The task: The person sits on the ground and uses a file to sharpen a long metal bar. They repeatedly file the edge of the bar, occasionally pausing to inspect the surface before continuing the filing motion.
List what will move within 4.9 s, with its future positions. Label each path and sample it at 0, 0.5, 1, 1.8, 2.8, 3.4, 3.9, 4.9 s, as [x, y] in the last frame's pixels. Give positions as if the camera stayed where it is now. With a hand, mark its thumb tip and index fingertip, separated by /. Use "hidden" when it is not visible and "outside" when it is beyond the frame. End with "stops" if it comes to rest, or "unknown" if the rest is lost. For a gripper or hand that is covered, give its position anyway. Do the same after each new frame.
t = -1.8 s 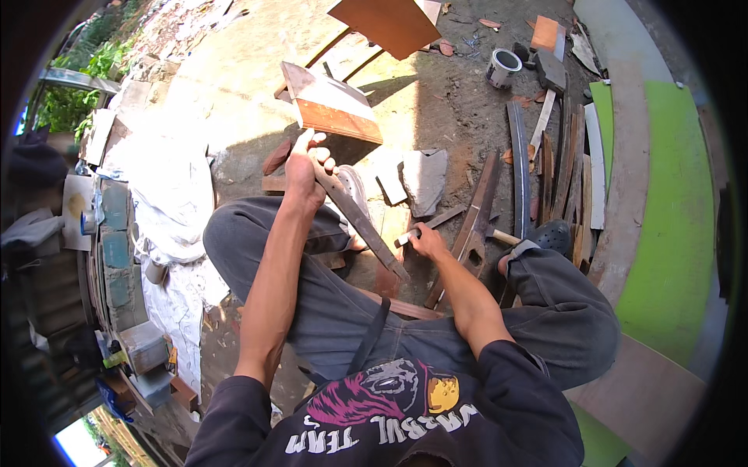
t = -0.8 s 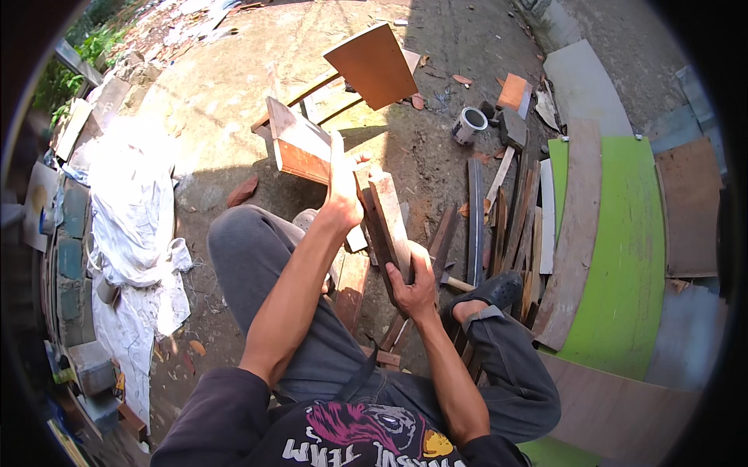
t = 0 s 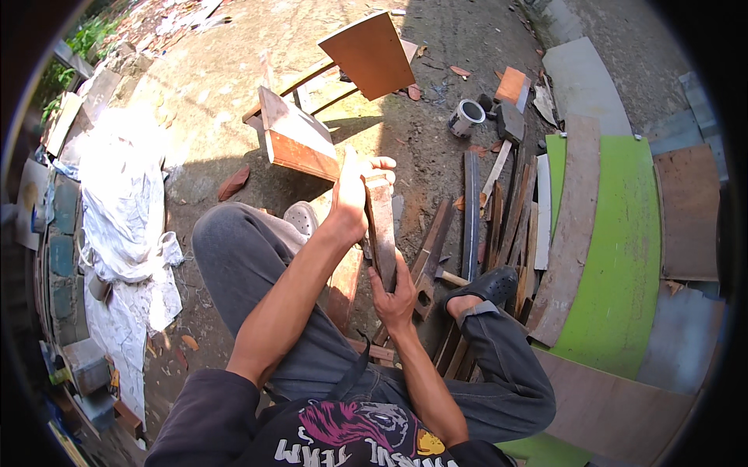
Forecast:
long wooden stick: [372, 233] [386, 250] [385, 254] [391, 253] [375, 243] stops
short wooden stick: [383, 231] [408, 234] [404, 235] [400, 239] [362, 222] [360, 221] [361, 220] [379, 234]
left hand: [346, 146]/[389, 166] [412, 185]/[403, 151] [406, 195]/[401, 170] [420, 206]/[403, 166] [319, 138]/[326, 146] [310, 138]/[320, 145] [296, 145]/[316, 146] [391, 216]/[384, 191]
right hand: [372, 271]/[393, 250] [385, 275]/[397, 251] [379, 277]/[391, 254] [379, 277]/[401, 256] [388, 276]/[412, 256] [395, 276]/[414, 256] [397, 276]/[420, 258] [378, 283]/[393, 253]

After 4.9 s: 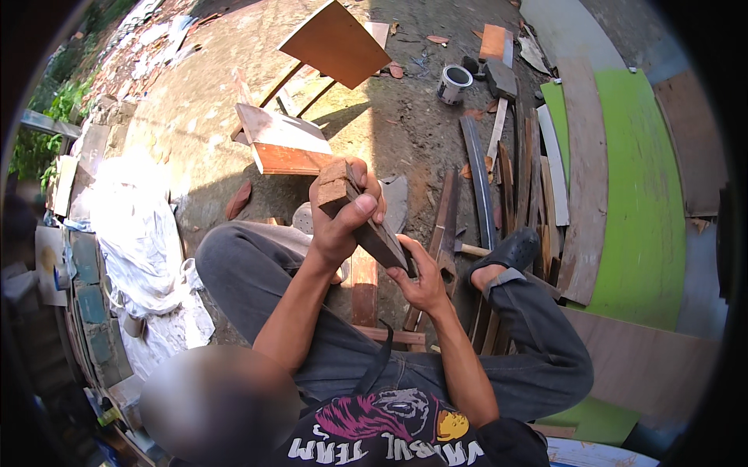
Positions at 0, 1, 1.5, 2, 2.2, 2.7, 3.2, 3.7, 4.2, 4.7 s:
long wooden stick: [367, 236] [369, 246] [372, 244] [374, 244] [375, 244] [367, 237] [368, 238] [383, 198] [379, 220] [386, 217]
short wooden stick: [372, 222] [373, 226] [376, 223] [379, 225] [379, 225] [369, 218] [369, 220] [387, 179] [363, 183] [374, 175]
left hand: [367, 203]/[359, 178] [356, 162]/[348, 145] [355, 160]/[349, 142] [353, 163]/[350, 143] [354, 162]/[352, 143] [332, 147]/[321, 145] [330, 147]/[321, 149] [412, 194]/[396, 190] [389, 191]/[389, 188] [404, 197]/[396, 189]
right hand: [386, 270]/[397, 237] [386, 277]/[382, 252] [389, 274]/[389, 247] [392, 273]/[392, 243] [393, 272]/[394, 244] [383, 262]/[395, 241] [382, 265]/[397, 249] [404, 242]/[421, 228] [410, 250]/[409, 245] [407, 246]/[398, 251]

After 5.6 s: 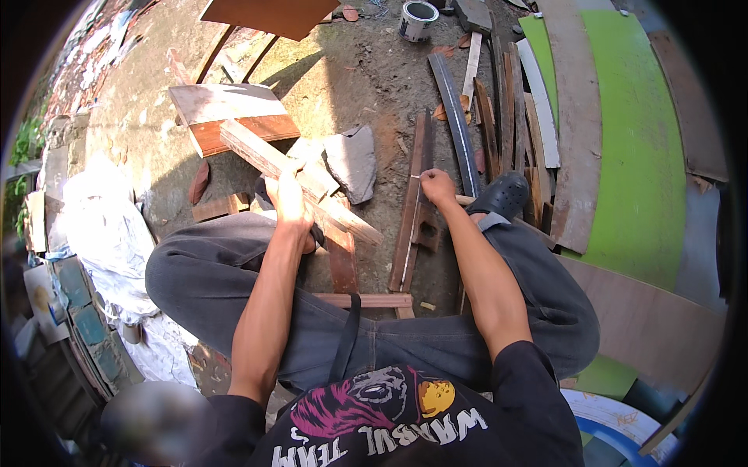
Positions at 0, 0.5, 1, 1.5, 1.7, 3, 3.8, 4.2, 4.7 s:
long wooden stick: [311, 196] [322, 196] [320, 202] [323, 193] [322, 189] [358, 189] [341, 188] stops
short wooden stick: [276, 161] [298, 159] [295, 167] [305, 172] [304, 175] [327, 123] [314, 118] stops
small thin nail: hidden hidden hidden hidden [372, 77] [400, 178] [373, 208] [365, 211] [366, 211]
left hand: [300, 161]/[295, 156] [328, 171]/[318, 161] [313, 178]/[310, 178] [325, 176]/[318, 177] [321, 174]/[315, 172] [343, 132]/[346, 145] [343, 140]/[330, 129] stops
right hand: [422, 174]/[423, 175] [404, 161]/[403, 160] [400, 171]/[404, 171] [395, 108]/[396, 105] [376, 84]/[377, 80] [406, 174]/[406, 170] [368, 212]/[375, 204] [363, 215]/[371, 207] [360, 216]/[367, 207]

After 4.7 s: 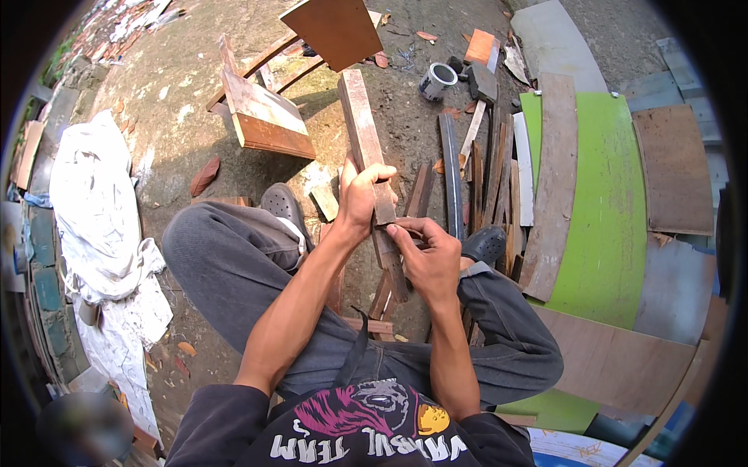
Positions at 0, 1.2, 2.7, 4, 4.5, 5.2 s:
long wooden stick: [374, 208] [363, 210] [354, 195] [346, 184] [358, 193] [373, 192]
short wooden stick: [368, 145] [355, 140] [374, 148] [369, 260] stops
hand saw with wooden handle: [422, 201] [422, 201] [422, 201] [412, 227] [407, 229] [453, 210]
left hand: [387, 170]/[378, 159] [375, 162]/[365, 153] [357, 147]/[368, 157] [331, 173]/[328, 181] [340, 188]/[344, 195] [365, 196]/[363, 189]
right hand: [394, 230]/[398, 225] [382, 227]/[387, 226] [392, 202]/[388, 189] [392, 265]/[409, 260] [393, 264]/[399, 265] [445, 240]/[440, 246]

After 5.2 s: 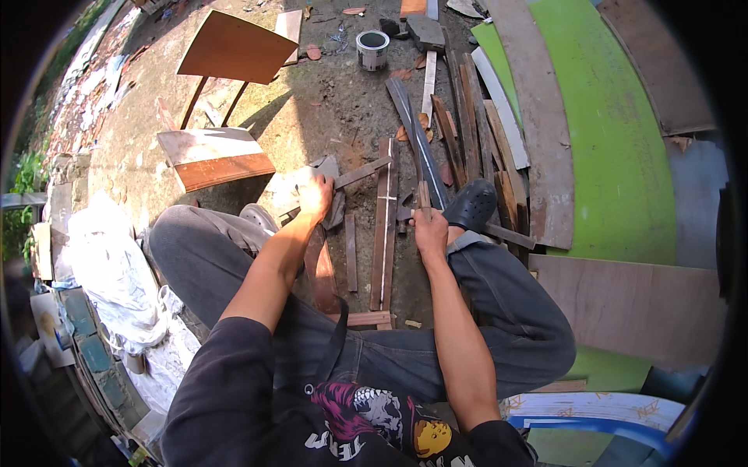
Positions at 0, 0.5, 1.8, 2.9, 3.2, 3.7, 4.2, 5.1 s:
hand saw with wooden handle: [421, 175] [409, 178] [354, 216] [359, 202] [361, 220] [359, 213] [363, 217] [367, 208]
left hand: [332, 191]/[329, 184] [329, 185]/[330, 176] [335, 188]/[329, 186] [347, 191]/[342, 180] [347, 181]/[340, 172] [341, 185]/[335, 182] stops
right hand: [416, 211]/[416, 218] [411, 222]/[407, 231] [360, 249]/[364, 258] [366, 247]/[366, 264] [362, 251]/[368, 266] [356, 264]/[361, 281] [363, 272]/[368, 287] [362, 259]/[368, 279]

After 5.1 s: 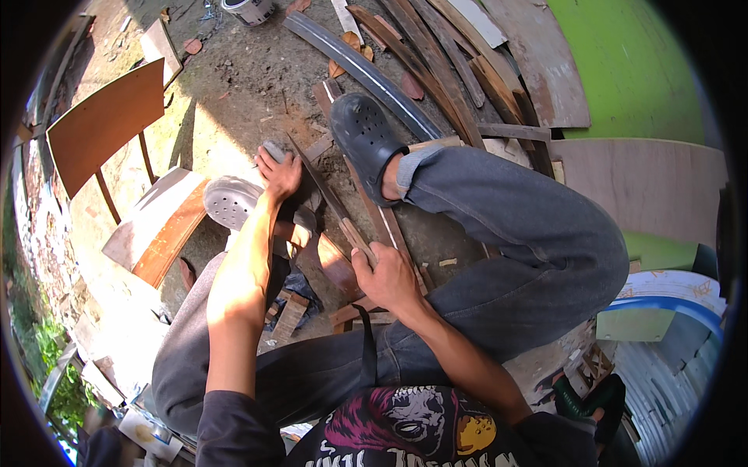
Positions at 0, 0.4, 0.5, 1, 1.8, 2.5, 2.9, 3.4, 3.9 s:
hand saw with wooden handle: [332, 200] [332, 201] [340, 216] [353, 216] [336, 205] [325, 207] [316, 193] [327, 207] [346, 222]
right hand: [358, 256]/[376, 270] [356, 252]/[373, 265] [366, 266]/[382, 279] [371, 247]/[385, 260] [372, 250]/[387, 258] [356, 252]/[355, 223] [348, 237]/[339, 205] [370, 255]/[358, 226] [383, 265]/[371, 235]

